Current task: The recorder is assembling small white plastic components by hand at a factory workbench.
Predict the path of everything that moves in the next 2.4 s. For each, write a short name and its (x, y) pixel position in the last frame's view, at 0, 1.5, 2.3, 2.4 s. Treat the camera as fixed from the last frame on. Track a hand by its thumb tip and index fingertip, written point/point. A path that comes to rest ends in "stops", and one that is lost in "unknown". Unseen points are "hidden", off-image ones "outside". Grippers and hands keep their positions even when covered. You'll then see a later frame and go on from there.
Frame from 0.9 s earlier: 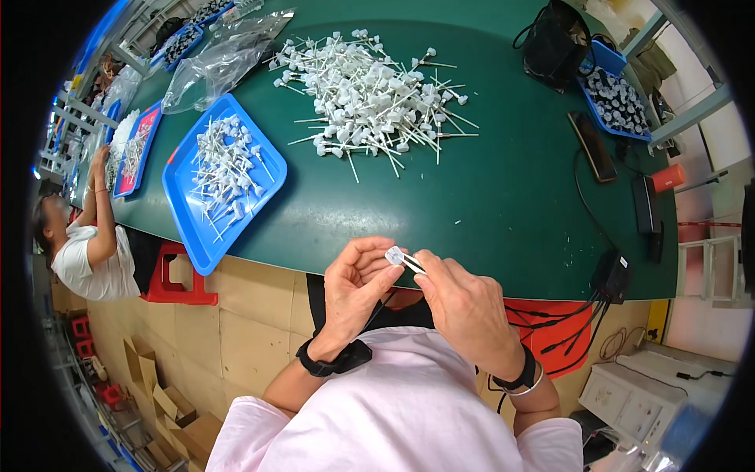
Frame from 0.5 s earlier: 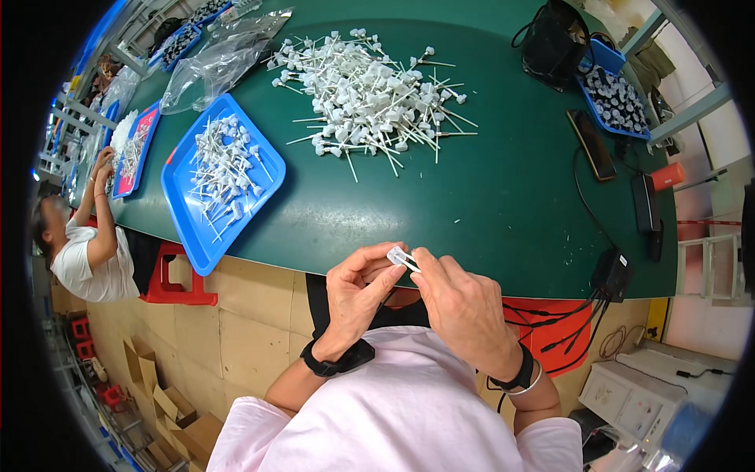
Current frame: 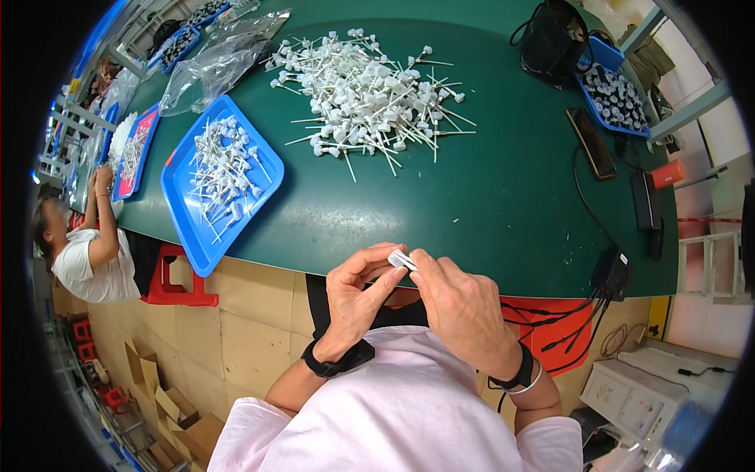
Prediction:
right hand: (415, 277)/(421, 259) (423, 269)/(426, 282) (427, 287)/(432, 270) (425, 288)/(431, 271)

